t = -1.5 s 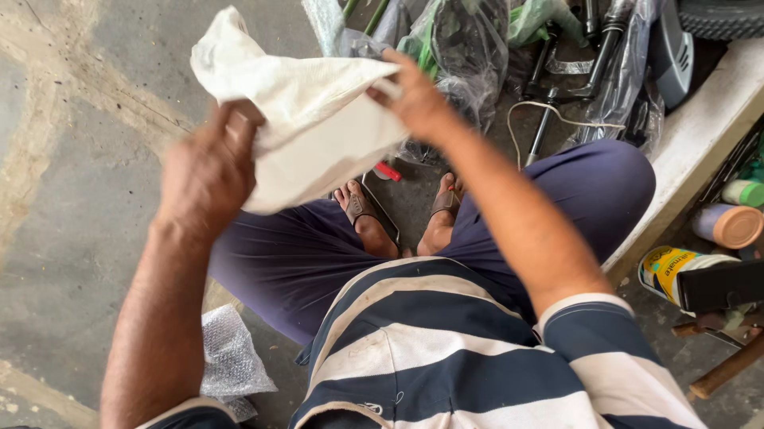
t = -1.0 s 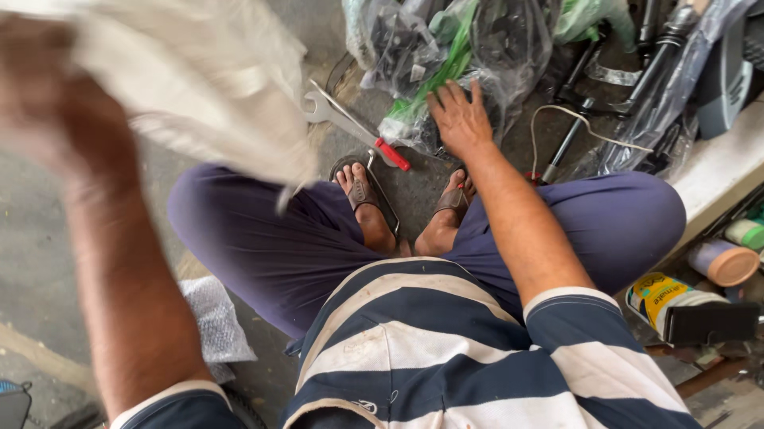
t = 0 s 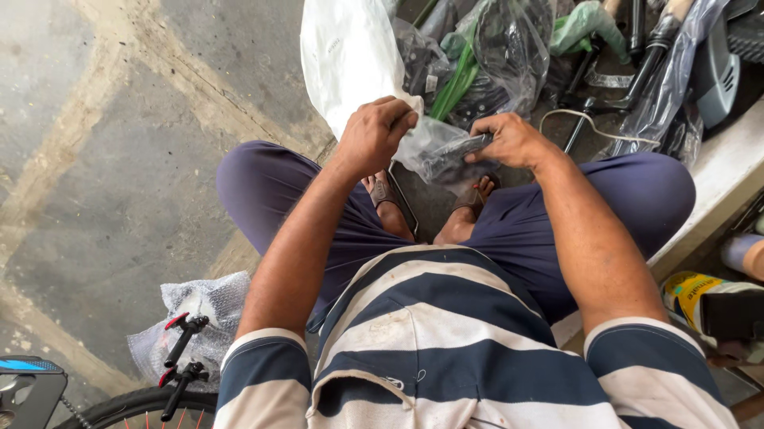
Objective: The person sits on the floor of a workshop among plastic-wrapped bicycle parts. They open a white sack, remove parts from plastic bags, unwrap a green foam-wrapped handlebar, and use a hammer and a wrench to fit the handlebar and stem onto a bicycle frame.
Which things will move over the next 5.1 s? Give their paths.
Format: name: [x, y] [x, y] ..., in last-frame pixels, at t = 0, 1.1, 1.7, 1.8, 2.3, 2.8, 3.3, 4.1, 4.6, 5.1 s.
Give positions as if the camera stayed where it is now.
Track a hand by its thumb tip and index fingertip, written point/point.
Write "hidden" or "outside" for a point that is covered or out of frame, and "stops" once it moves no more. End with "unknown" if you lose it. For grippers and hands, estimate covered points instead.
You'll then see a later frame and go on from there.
clear plastic bag: [439, 153] [415, 161] [427, 145] [428, 145] [421, 151] [410, 145] [433, 145] [450, 122] [440, 144] [442, 148]
left hand: [412, 118]/[406, 118] [409, 120]/[421, 136] [419, 150]/[420, 147] [417, 144]/[418, 140] [413, 153]/[416, 140] [369, 119]/[369, 117] [424, 142]/[407, 130] [440, 129]/[435, 113] [401, 103]/[397, 100] [445, 118]/[440, 103]
right hand: [464, 160]/[467, 146] [408, 156]/[408, 152] [436, 127]/[433, 135] [437, 126]/[436, 135] [424, 143]/[426, 139] [434, 166]/[450, 176] [449, 163]/[451, 158] [430, 169]/[446, 146] [469, 153]/[478, 151] [466, 144]/[457, 107]

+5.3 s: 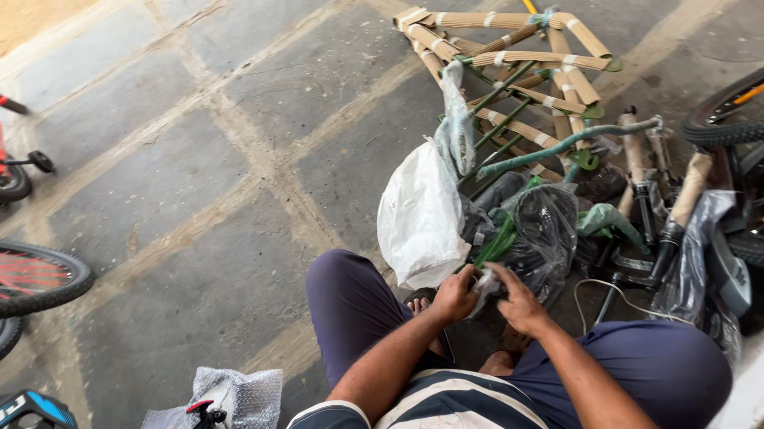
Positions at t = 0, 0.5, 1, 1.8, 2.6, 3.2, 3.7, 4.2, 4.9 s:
clear plastic bag: [485, 290] [491, 296] [480, 306] [485, 319] [517, 303] [453, 307] [395, 311] [456, 365] [455, 366]
black crankset with chainring: hidden hidden hidden hidden [461, 290] [436, 290] [507, 240] [521, 243] [636, 267]
left hand: [484, 287]/[482, 270] [469, 298]/[469, 293] [467, 292]/[467, 283] [529, 375]/[507, 366] [418, 260]/[426, 258] [398, 213]/[413, 217] [363, 258]/[380, 237] [494, 318]/[500, 310] [442, 360]/[447, 353]
right hand: [495, 298]/[484, 262] [513, 269]/[517, 268] [515, 298]/[510, 278] [461, 344]/[461, 330] [525, 295]/[526, 279] [469, 357]/[467, 328] [553, 283]/[510, 288] [513, 290]/[506, 281] [590, 290]/[606, 276]

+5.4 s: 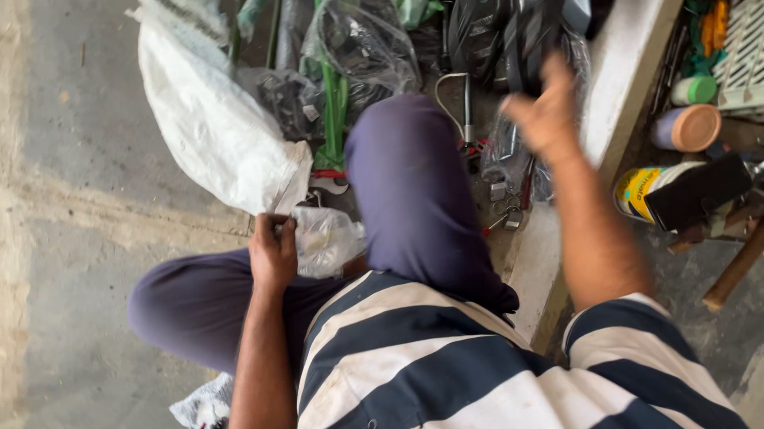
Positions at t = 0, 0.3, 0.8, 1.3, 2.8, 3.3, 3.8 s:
clear plastic bag: [325, 241] [319, 250] [314, 260] [319, 270] [312, 181] [348, 184] [388, 123]
black crankset with chainring: [531, 48] [518, 130] [553, 100] [521, 79] stops
white string: [454, 76] [454, 76] [454, 76] [455, 91] [431, 104] stops
left hand: [290, 223]/[284, 221] [284, 231]/[288, 223] [274, 240]/[279, 235] [287, 250]/[287, 240] [231, 183]/[228, 169] [331, 178]/[323, 156] [305, 176]/[299, 169]
right hand: [503, 103]/[554, 55] [502, 176]/[525, 149] [520, 144]/[553, 118] [426, 115]/[435, 100] [479, 65]/[464, 68] [353, 168]/[344, 160] [404, 79]/[398, 70]

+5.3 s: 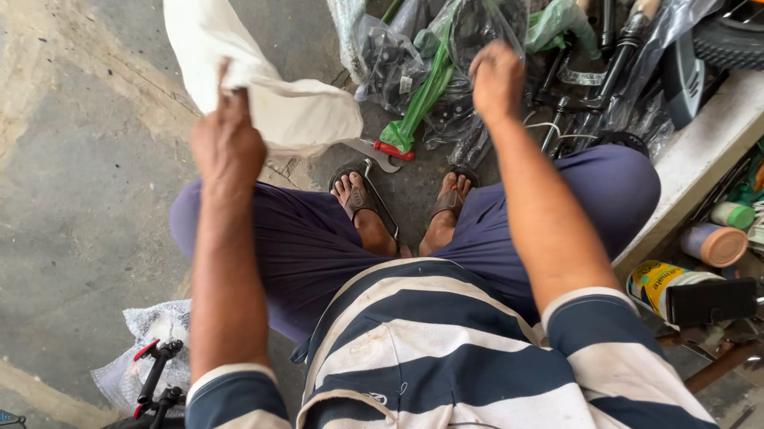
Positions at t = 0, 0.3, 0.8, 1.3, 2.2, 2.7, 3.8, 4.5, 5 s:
white woven sack: [257, 77] [263, 94] [273, 71] stops
clear plastic bag: [487, 33] [487, 33] [487, 33] [487, 33] [538, 40] [436, 114] [392, 123] [389, 131] [405, 142]
green plastic-wrapped part: [430, 86] [430, 86] [438, 56] [430, 57] stops
left hand: [222, 121]/[234, 78] [289, 159]/[284, 123] [313, 146]/[299, 115] [318, 147]/[301, 114] [340, 122]/[326, 90] [400, 114]/[393, 116] [377, 156]/[385, 139] [384, 134]/[378, 130] [370, 120]/[374, 118]
right hand: [485, 59]/[471, 63] [401, 142]/[404, 107] [398, 127]/[411, 122] [425, 98]/[437, 73] [577, 9]/[581, 11] [483, 76]/[473, 77] [397, 142]/[402, 146] [386, 136]/[403, 151] [431, 136]/[434, 151]

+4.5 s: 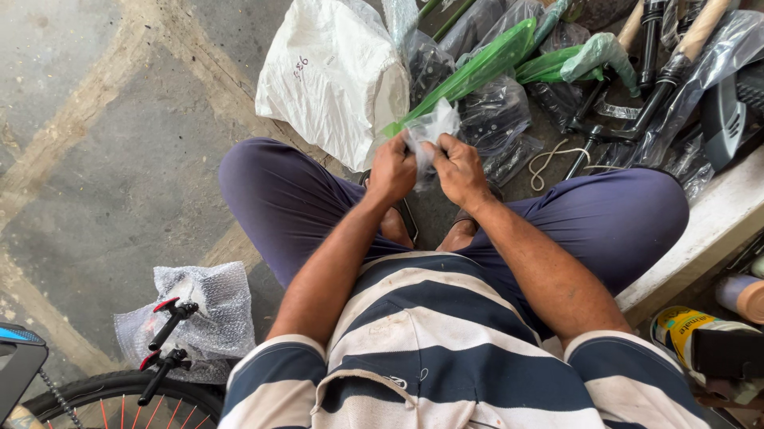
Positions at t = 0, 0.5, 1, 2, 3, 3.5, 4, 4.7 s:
clear plastic bag: [430, 137] [443, 147] [441, 166] [435, 137] [414, 123] [428, 128] [473, 126] [431, 97]
left hand: [424, 142]/[419, 138] [414, 126]/[418, 126] [433, 166]/[440, 145] [421, 137]/[417, 131] [433, 131]/[414, 145] [455, 148]/[437, 153] [450, 121]/[439, 88] [345, 40]/[358, 55]
right hand: [426, 143]/[440, 160] [468, 147]/[469, 161] [453, 147]/[451, 159] [468, 134]/[469, 139] [444, 154]/[441, 140] [446, 167]/[448, 162] [473, 171]/[467, 159] [442, 189]/[434, 151]

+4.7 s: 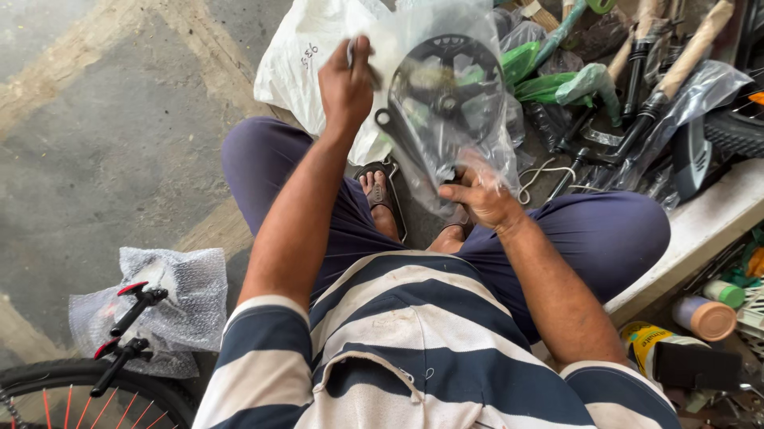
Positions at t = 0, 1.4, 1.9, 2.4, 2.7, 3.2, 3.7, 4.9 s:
clear plastic bag: [444, 101] [391, 75] [398, 62] [357, 86] [335, 99] [434, 222] [456, 224] [449, 216]
black crankset with chain guard: [446, 98] [427, 137] [436, 131] [442, 159] [536, 67] [509, 63] [543, 87] [574, 109]
black crank arm: [408, 145] [413, 198] [435, 195] [451, 175] [497, 109] [465, 105] [464, 127] [428, 122]
left hand: [365, 35]/[373, 52] [315, 11]/[320, 20] outside unknown
right hand: [443, 192]/[438, 155] [442, 218]/[434, 192] [481, 220]/[466, 188] [493, 220]/[489, 180] [509, 145]/[516, 130] [495, 135]/[491, 123] [499, 125]/[502, 118] [448, 169]/[446, 159]

